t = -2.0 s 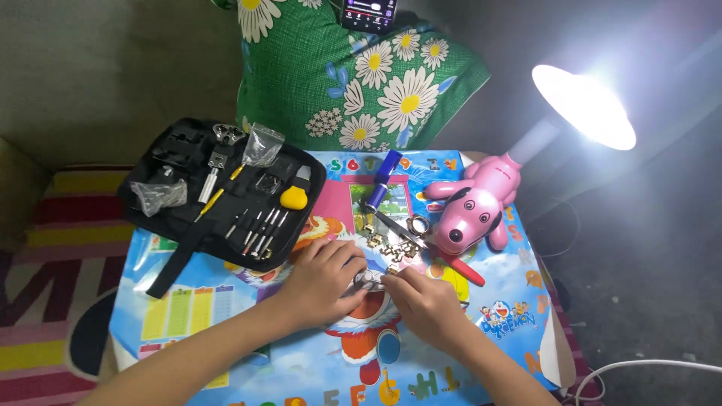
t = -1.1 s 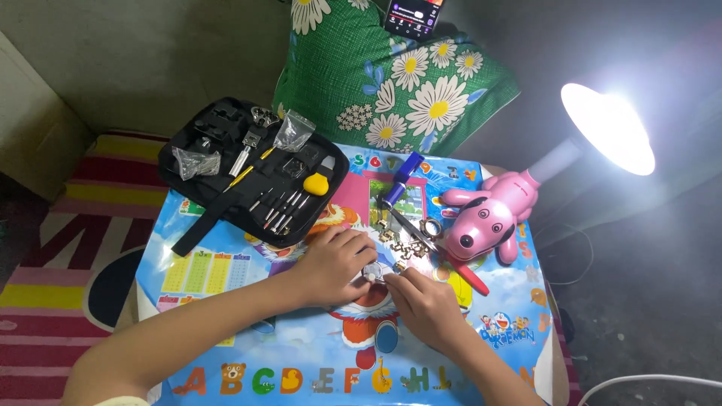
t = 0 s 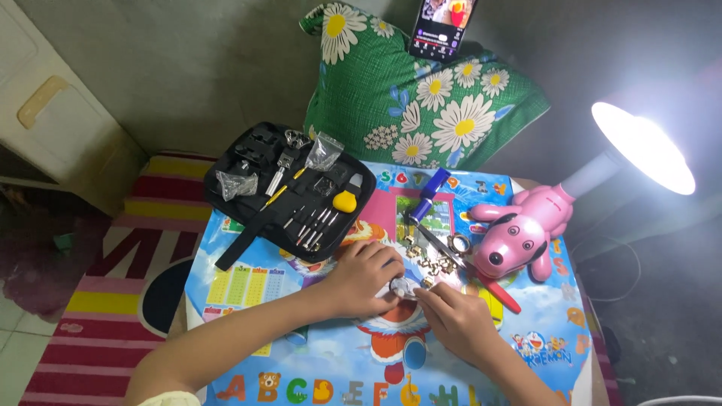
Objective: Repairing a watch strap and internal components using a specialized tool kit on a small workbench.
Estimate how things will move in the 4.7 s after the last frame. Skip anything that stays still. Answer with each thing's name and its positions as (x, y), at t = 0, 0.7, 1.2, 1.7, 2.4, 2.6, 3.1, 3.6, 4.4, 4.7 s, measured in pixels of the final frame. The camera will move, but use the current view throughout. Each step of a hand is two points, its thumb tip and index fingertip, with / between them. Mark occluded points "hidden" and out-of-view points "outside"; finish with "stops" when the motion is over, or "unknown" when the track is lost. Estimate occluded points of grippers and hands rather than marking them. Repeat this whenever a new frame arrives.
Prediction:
thin metal precision screwdriver: (415, 294) (431, 286) (424, 295) stops
right hand: (422, 300)/(418, 292) (441, 291)/(433, 285) (432, 296)/(425, 287) (437, 294)/(428, 288) (436, 301)/(424, 293) (432, 302)/(424, 294) (431, 296)/(424, 290) stops

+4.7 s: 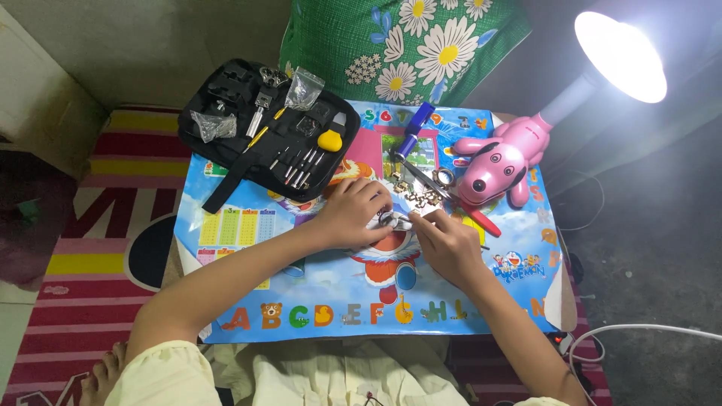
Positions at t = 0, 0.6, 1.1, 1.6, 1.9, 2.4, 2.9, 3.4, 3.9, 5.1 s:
small round silver watch movement: (388, 218) (387, 220) (398, 209) (408, 207) (408, 209) (397, 223) (389, 230) stops
thin metal precision screwdriver: (410, 221) (410, 221) (453, 203) (429, 211) (429, 211) (415, 222) (406, 232) stops
left hand: (392, 229)/(387, 208) (392, 232)/(386, 210) (401, 219)/(399, 201) (405, 219)/(402, 199) (407, 218)/(404, 199) (392, 235)/(394, 216) (385, 241)/(392, 222) (387, 244)/(389, 223) (385, 235)/(391, 223) (388, 241)/(391, 223)
right hand: (418, 223)/(412, 219) (418, 223)/(415, 220) (460, 204)/(454, 199) (438, 215)/(431, 211) (438, 213)/(431, 210) (422, 224)/(415, 221) (416, 236)/(408, 230) (423, 238)/(406, 229) (414, 235)/(407, 230) (414, 234)/(410, 231)

